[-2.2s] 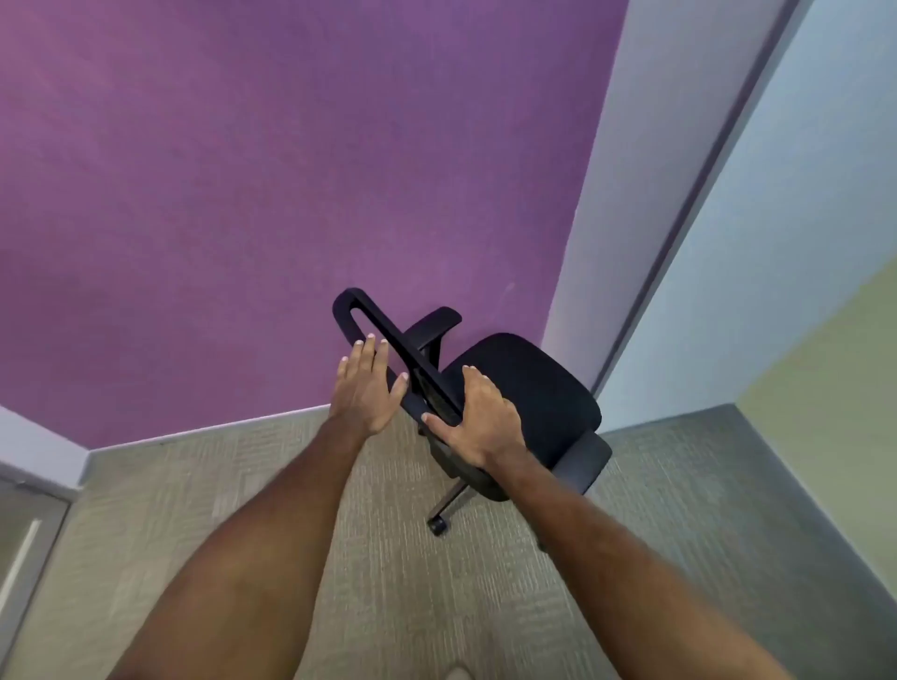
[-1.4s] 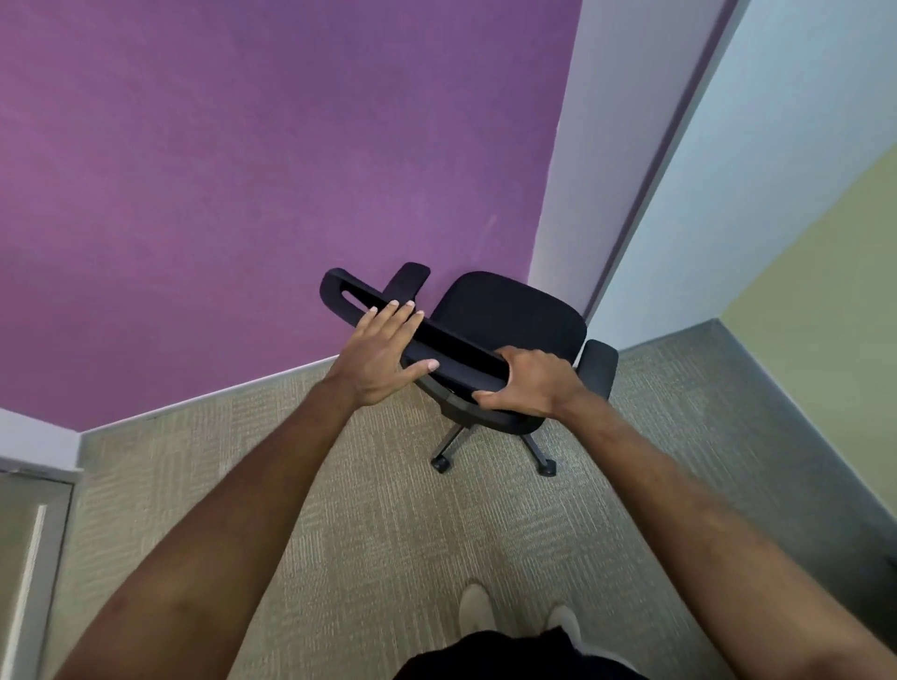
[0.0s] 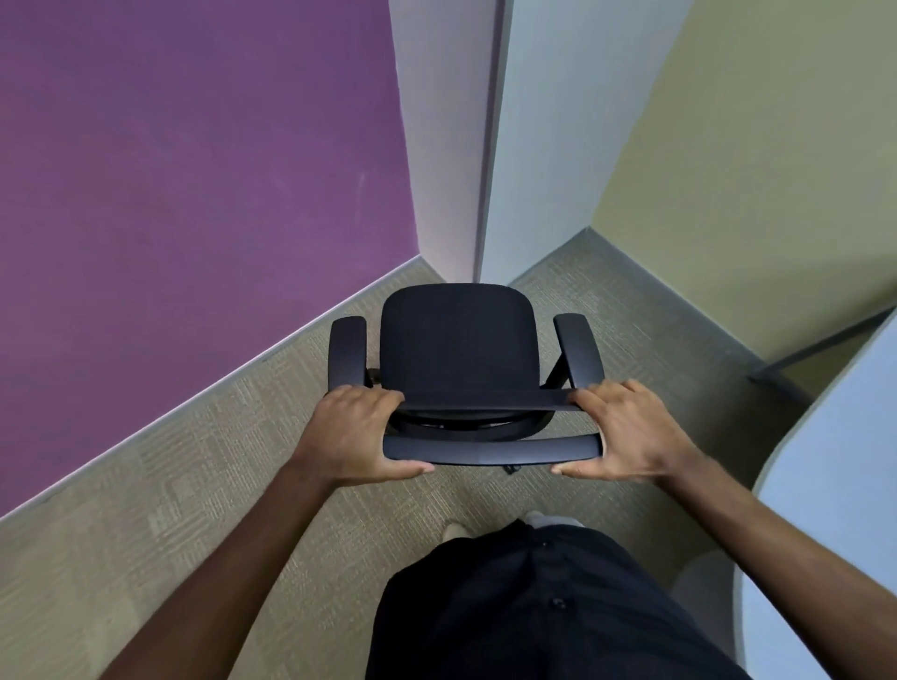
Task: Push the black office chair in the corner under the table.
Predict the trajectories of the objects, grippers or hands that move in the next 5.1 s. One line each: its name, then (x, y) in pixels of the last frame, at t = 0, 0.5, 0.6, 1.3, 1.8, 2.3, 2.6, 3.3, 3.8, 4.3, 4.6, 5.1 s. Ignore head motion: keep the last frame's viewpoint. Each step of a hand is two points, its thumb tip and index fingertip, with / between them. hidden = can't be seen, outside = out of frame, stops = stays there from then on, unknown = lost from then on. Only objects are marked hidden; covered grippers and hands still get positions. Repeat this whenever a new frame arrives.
black office chair: (462, 393) (526, 388) (545, 384) (649, 342) (736, 281) (815, 260) (851, 231) outside outside outside outside (766, 386)
left hand: (431, 462)/(395, 404) (487, 450)/(459, 387) (501, 438)/(476, 375) (597, 356)/(593, 306) (663, 276)/(684, 248) (744, 232)/(775, 222) (792, 207)/(831, 209) outside outside outside outside (872, 294)/outside
right hand: (552, 466)/(574, 406) (607, 485)/(638, 430) (620, 479)/(652, 429) (691, 432)/(732, 417) (728, 359)/(771, 383) (779, 304)/(819, 349) (804, 270)/(838, 322) (892, 222)/(896, 284) outside outside outside (824, 319)/(864, 379)

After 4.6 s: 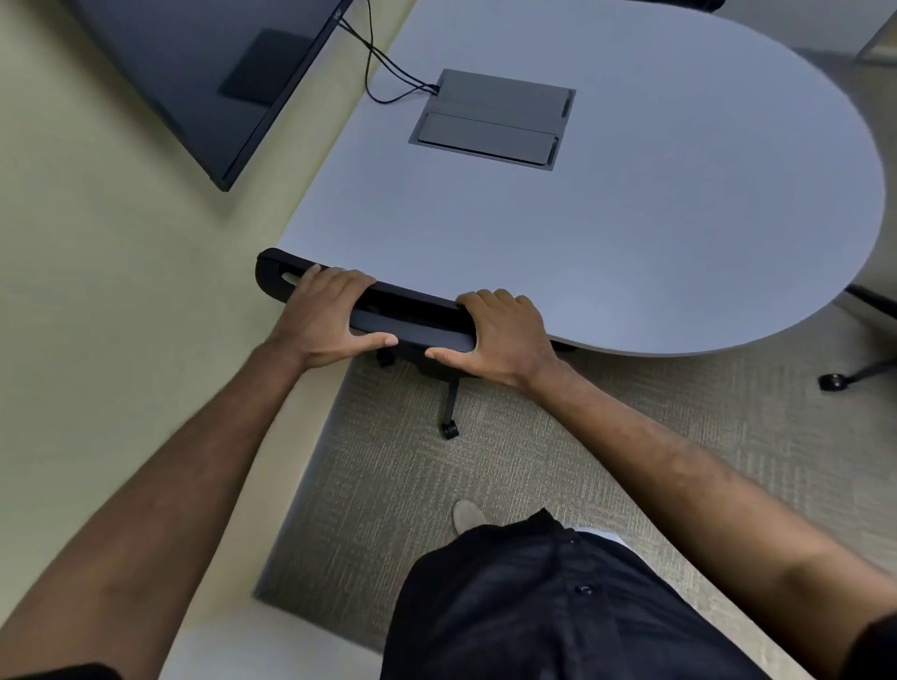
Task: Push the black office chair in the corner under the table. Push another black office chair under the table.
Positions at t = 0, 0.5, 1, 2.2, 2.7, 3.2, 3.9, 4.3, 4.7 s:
black office chair: (406, 322) (359, 338) stops
black office chair: (872, 351) (872, 351) (872, 351) (872, 351) (872, 351) (872, 351) outside outside outside
left hand: (394, 336)/(369, 287) (564, 360)/(547, 310) (837, 413)/(817, 373) outside outside outside outside outside outside
right hand: (429, 347)/(464, 309) (603, 390)/(633, 339) outside outside outside outside outside outside outside

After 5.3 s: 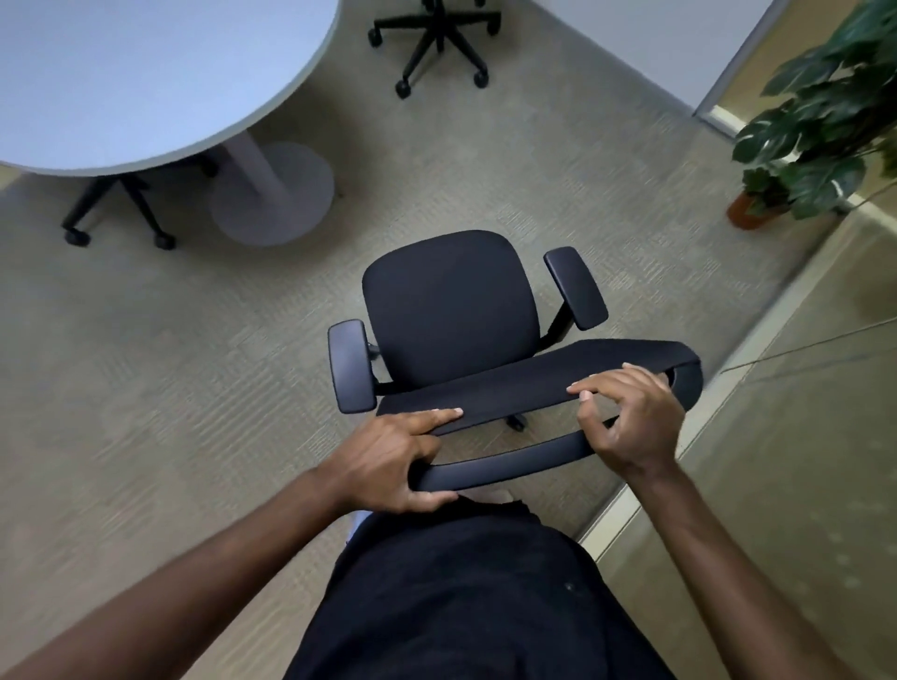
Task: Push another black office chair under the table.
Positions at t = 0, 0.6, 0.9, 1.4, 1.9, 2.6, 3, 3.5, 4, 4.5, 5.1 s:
black office chair: (484, 358) (415, 303) (383, 261) (348, 217) (328, 193) (311, 165) (309, 156) (301, 154) (279, 141) (264, 123) (256, 113)
left hand: (452, 495)/(416, 469) (396, 355)/(342, 327) (355, 293)/(304, 277) (318, 212)/(271, 211) (318, 157)/(271, 157) (283, 120)/(237, 123) (287, 106)/(242, 122) (286, 123)/(237, 136) (243, 102)/(197, 115) (227, 85)/(184, 101) (215, 79)/(174, 87)
right hand: (583, 388)/(572, 387) (453, 283)/(458, 287) (406, 223)/(411, 227) (353, 160)/(363, 154) (387, 129)/(366, 95) (354, 82)/(344, 69) (353, 73)/(343, 61) (349, 85)/(337, 68) (313, 75)/(302, 57) (290, 55)/(282, 37) (281, 49)/(268, 27)

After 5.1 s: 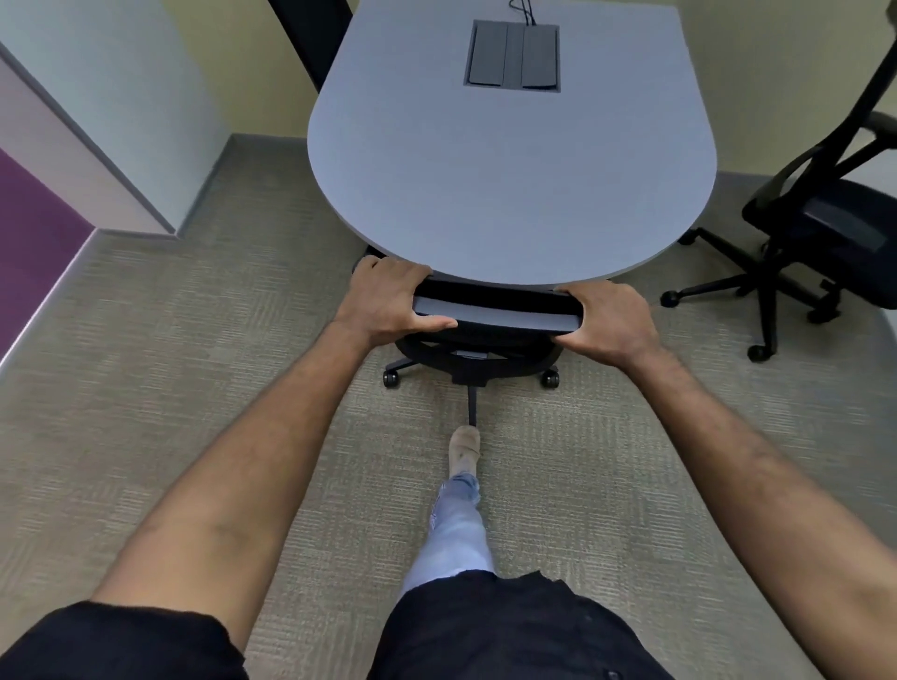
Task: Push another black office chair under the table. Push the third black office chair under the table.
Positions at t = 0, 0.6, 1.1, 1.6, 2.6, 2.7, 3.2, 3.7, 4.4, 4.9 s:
black office chair: (484, 322) (547, 371) stops
black office chair: (827, 217) (827, 217) (827, 217) (827, 217) (827, 217) (827, 217) (827, 217) (813, 195) (797, 199) (794, 212)
left hand: (456, 316)/(425, 278) (499, 353)/(476, 298) (615, 444)/(612, 383) (716, 399)/(716, 354) outside/(893, 150) outside outside outside outside outside
right hand: (545, 331)/(555, 297) (592, 380)/(614, 325) (700, 493)/(725, 451) (795, 476)/(827, 451) outside outside outside outside (894, 10)/outside outside

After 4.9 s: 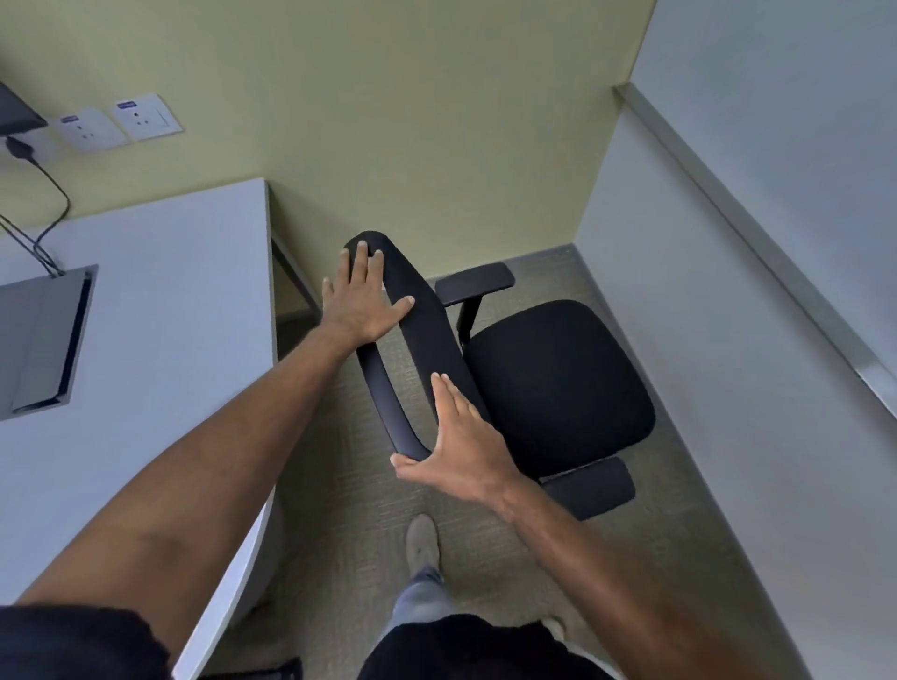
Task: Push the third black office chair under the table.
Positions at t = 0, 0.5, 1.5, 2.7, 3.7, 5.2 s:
black office chair: (484, 386) (530, 409) (509, 388) (368, 316) (314, 264) (284, 219)
left hand: (415, 300)/(379, 260) (495, 419)/(451, 424) (567, 490)/(485, 449) (408, 301)/(357, 333) (323, 224)/(285, 266) (294, 192)/(261, 239)
right hand: (398, 465)/(443, 373) (611, 569)/(619, 463) (659, 455)/(637, 384) (449, 245)/(413, 218) (330, 181)/(292, 174) (289, 146)/(264, 138)

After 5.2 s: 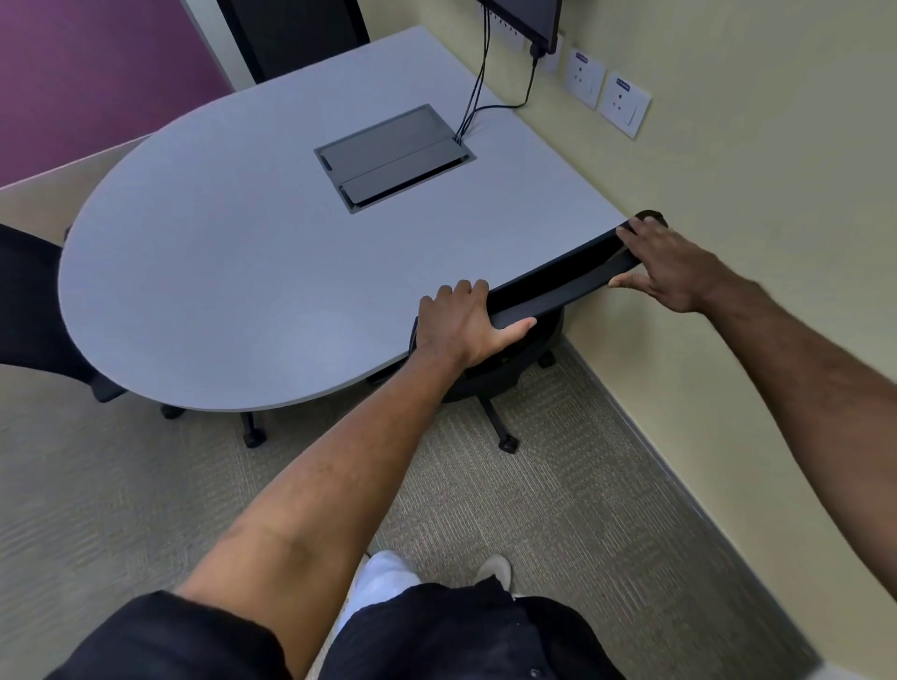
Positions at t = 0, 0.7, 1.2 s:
black office chair: (526, 308) (532, 318) (523, 332)
left hand: (531, 318)/(475, 304) (531, 329)/(477, 311) (513, 315)/(483, 277)
right hand: (609, 277)/(626, 236) (614, 292)/(635, 241) (579, 289)/(617, 248)

